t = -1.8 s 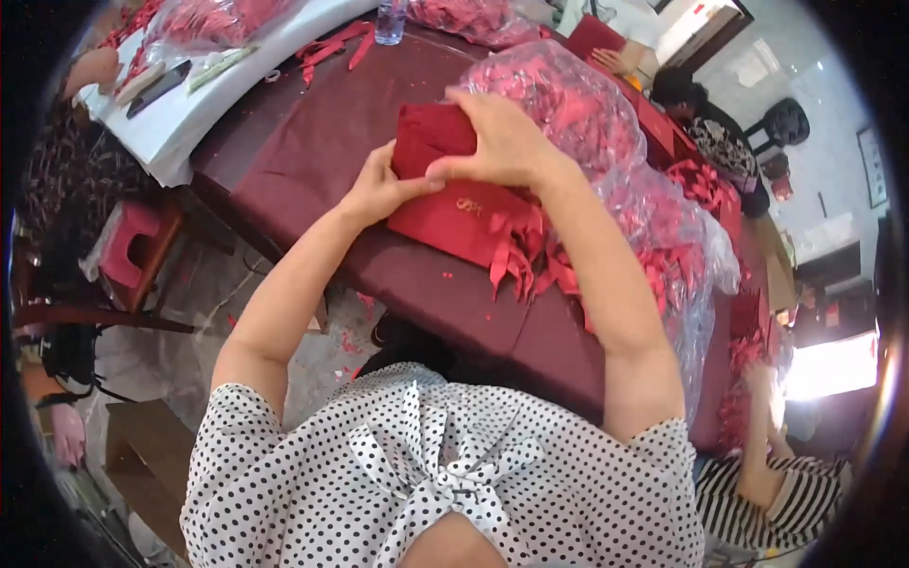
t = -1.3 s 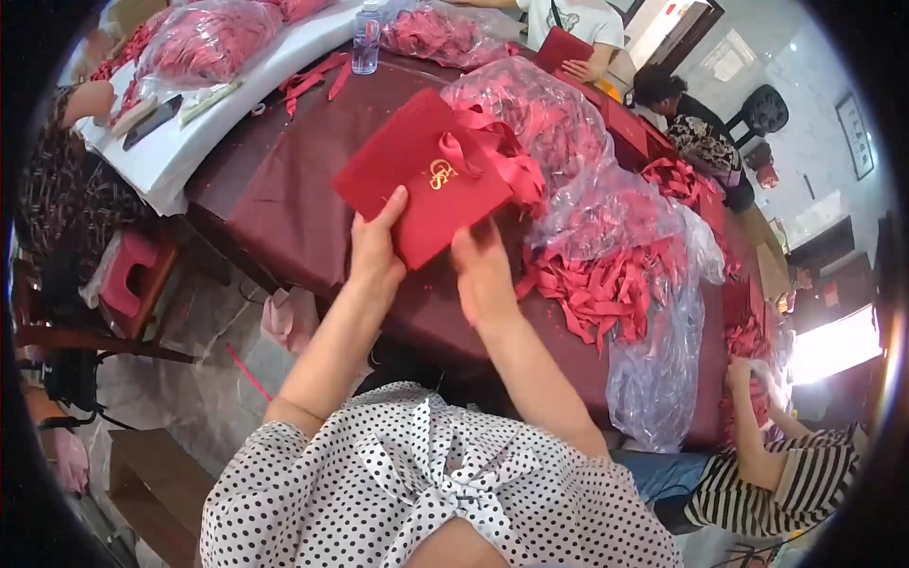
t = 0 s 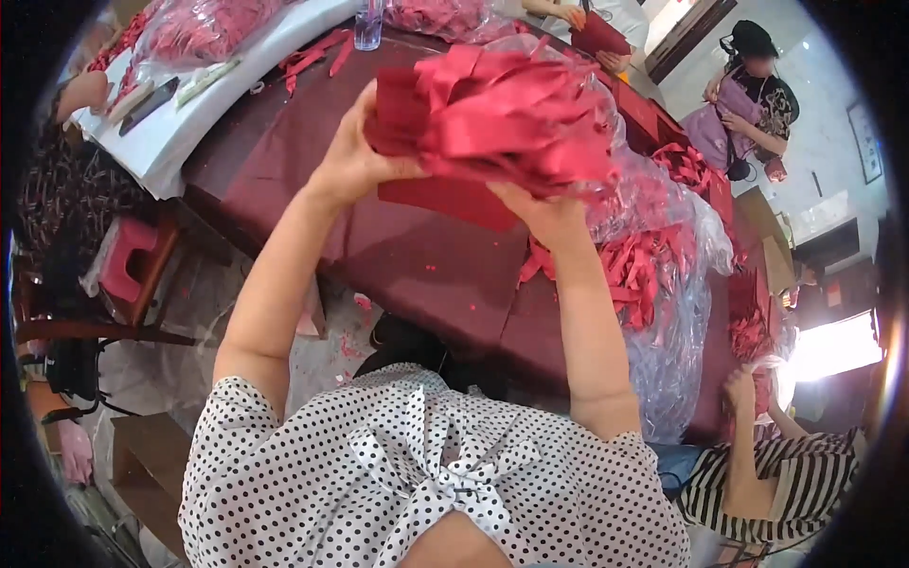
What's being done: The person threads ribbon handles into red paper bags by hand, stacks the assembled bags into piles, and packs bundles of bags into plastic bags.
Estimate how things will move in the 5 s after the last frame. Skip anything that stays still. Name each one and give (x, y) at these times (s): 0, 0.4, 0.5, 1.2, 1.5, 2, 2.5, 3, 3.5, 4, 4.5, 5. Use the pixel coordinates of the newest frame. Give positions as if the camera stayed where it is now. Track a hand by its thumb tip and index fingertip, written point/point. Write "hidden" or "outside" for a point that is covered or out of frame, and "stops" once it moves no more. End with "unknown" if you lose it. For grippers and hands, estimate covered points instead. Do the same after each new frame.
stack of red paper bags with ribbon handles: (462, 142) (474, 166) (468, 164) (453, 156) (448, 164) (448, 160) (450, 168) (452, 162) (477, 267) (481, 190) (457, 199) (461, 193)
left hand: (431, 158)/(412, 66) (437, 192)/(427, 127) (437, 187)/(431, 131) (433, 175)/(418, 117) (430, 175)/(425, 130) (424, 158)/(421, 121) (397, 159)/(419, 144) (408, 152)/(438, 139) (462, 242)/(508, 256) (454, 203)/(442, 84) (452, 205)/(442, 148) (457, 203)/(445, 150)
right hand: (490, 171)/(500, 134) (487, 215)/(493, 181) (489, 225)/(494, 184) (415, 135)/(428, 63) (429, 88)/(441, 62) (536, 69)/(526, 28) (536, 179)/(513, 136) (497, 269)/(542, 141) (543, 280)/(502, 240) (489, 197)/(497, 137) (443, 218)/(470, 143) (449, 174)/(460, 109)

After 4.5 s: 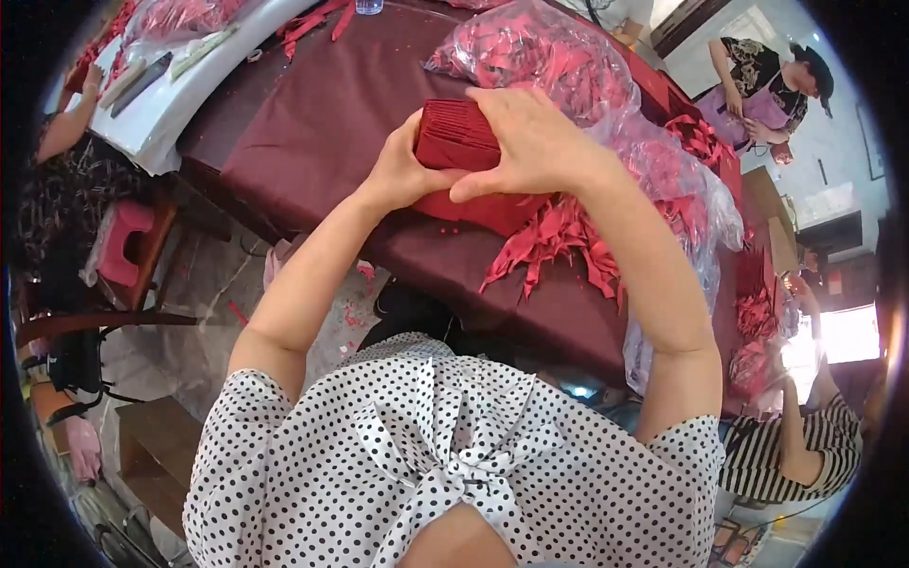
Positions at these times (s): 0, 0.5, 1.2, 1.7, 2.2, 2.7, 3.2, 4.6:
stack of red paper bags with ribbon handles: (472, 168) (477, 161) (419, 160) (654, 206) (603, 220) (623, 174) (723, 222) (757, 391)
clear plastic packing bag: (757, 372) (757, 372) (757, 372) (757, 372) (757, 372) (757, 372) (757, 372) (822, 365)
left hand: (466, 174)/(455, 116) (471, 172)/(458, 117) (439, 153)/(435, 118) (491, 177)/(489, 53) (532, 230)/(533, 196) (625, 160)/(589, 140) (723, 247)/(707, 184) (810, 321)/(817, 324)
right hand: (459, 187)/(485, 110) (468, 139)/(475, 75) (482, 183)/(496, 108) (619, 248)/(678, 196) (590, 248)/(601, 223) (639, 184)/(610, 189) (722, 259)/(687, 243) (760, 397)/(758, 389)

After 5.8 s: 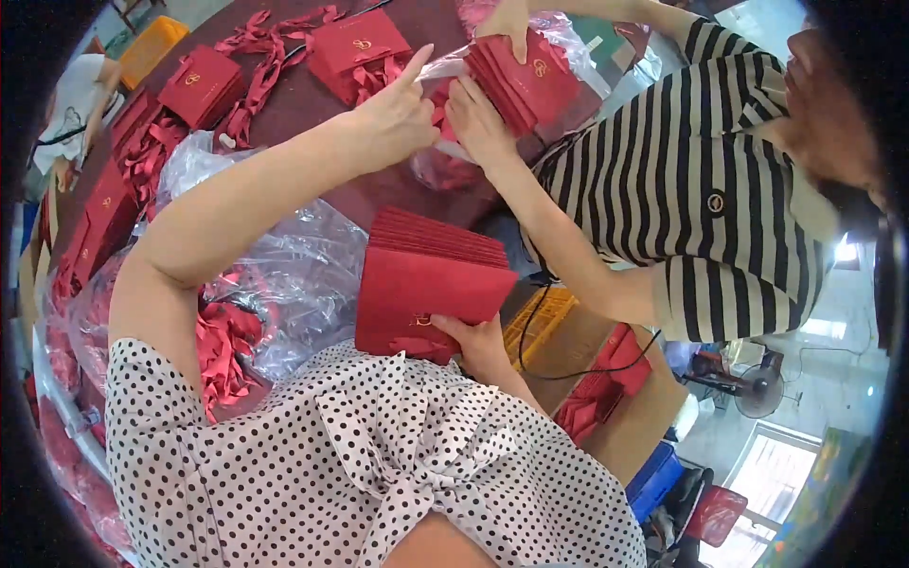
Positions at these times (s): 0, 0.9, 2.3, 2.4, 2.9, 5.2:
stack of red paper bags with ribbon handles: (430, 284) (449, 282) (510, 68) stops
clear plastic packing bag: (454, 139) (473, 135) (455, 137) (441, 141) (448, 143) (434, 135)
left hand: (416, 140)/(423, 144) (409, 100)/(409, 93) (414, 86)/(435, 71) (418, 79)/(435, 66) (432, 66)/(431, 62) (409, 64)/(422, 58)
right hand: (433, 316)/(443, 288) (449, 321)/(470, 282) (528, 64)/(514, 64) (526, 61)/(509, 64) (528, 65)/(511, 67) (437, 113)/(450, 78)

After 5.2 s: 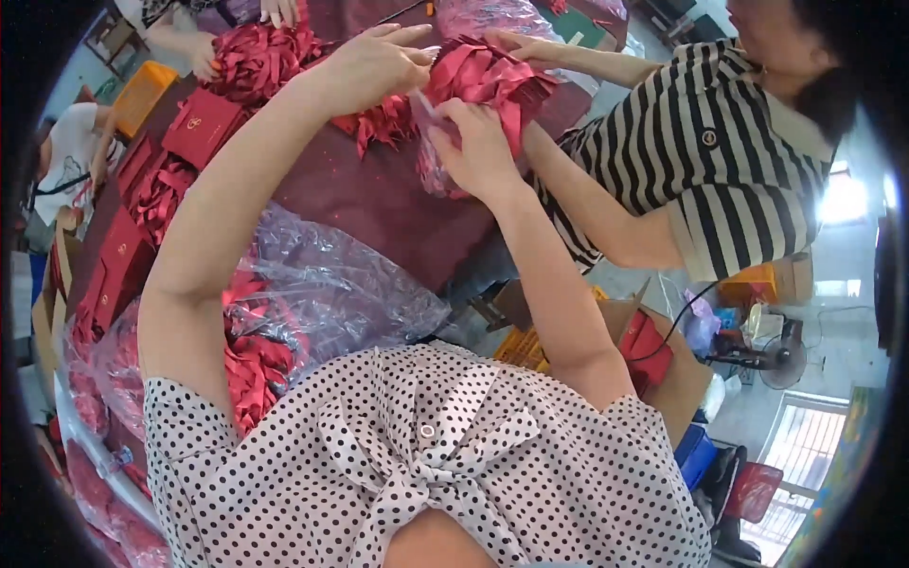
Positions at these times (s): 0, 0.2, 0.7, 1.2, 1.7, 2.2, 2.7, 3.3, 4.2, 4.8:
stack of red paper bags with ribbon handles: (490, 81) (490, 81) (490, 81) (488, 80) (487, 86) (493, 94) (475, 99) (495, 93) (509, 98) (509, 98)
stack of red paper bags with ribbon handles: (366, 116) (366, 116) (366, 116) (366, 116) (366, 116) (366, 116) (366, 116) (366, 116) (361, 103) (329, 124)
clear plastic packing bag: (438, 149) (444, 149) (463, 147) (478, 141) (478, 141) (463, 161) (469, 176) (488, 178) (434, 165) (434, 165)
left hand: (408, 85)/(419, 78) (428, 94)/(429, 83) (478, 3)/(464, 15) (493, 64)/(484, 56) (489, 79)/(460, 37) (438, 168)/(451, 142) (453, 175)/(452, 163) (482, 176)/(491, 174) (332, 77)/(356, 96) (297, 116)/(292, 121)
right hand: (438, 128)/(446, 94) (450, 147)/(456, 119) (577, 82)/(567, 95) (570, 71)/(536, 71) (514, 65)/(510, 70) (532, 82)/(517, 74) (511, 135)/(517, 103) (524, 86)/(548, 81) (360, 100)/(382, 100) (331, 118)/(344, 91)

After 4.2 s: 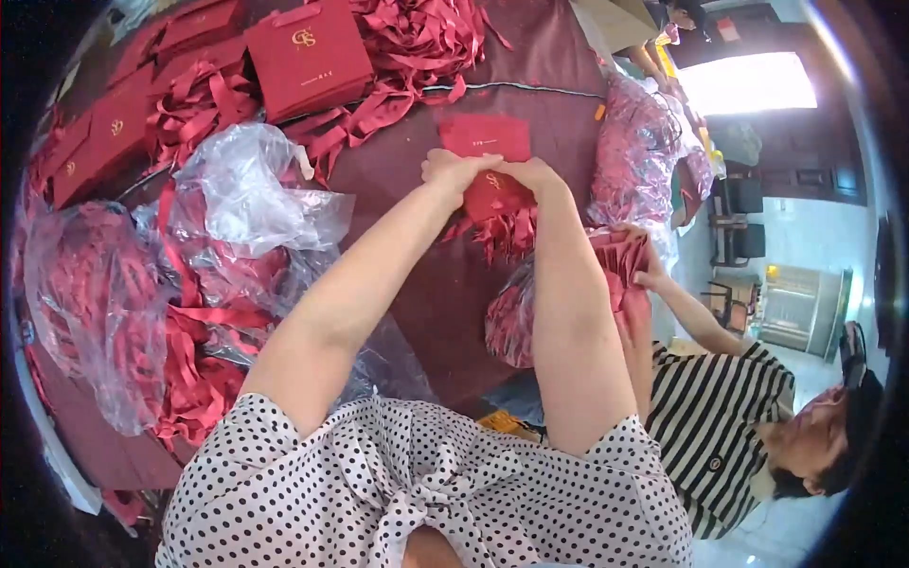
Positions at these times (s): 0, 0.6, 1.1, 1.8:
stack of red paper bags with ribbon handles: (487, 168) (465, 197) (375, 417) (397, 406)
left hand: (497, 138)/(486, 154) (449, 174)/(427, 154) (370, 416)/(368, 362) (376, 417)/(376, 374)
right hand: (488, 162)/(502, 170) (477, 199)/(498, 165) (416, 440)/(434, 395) (404, 391)/(419, 371)

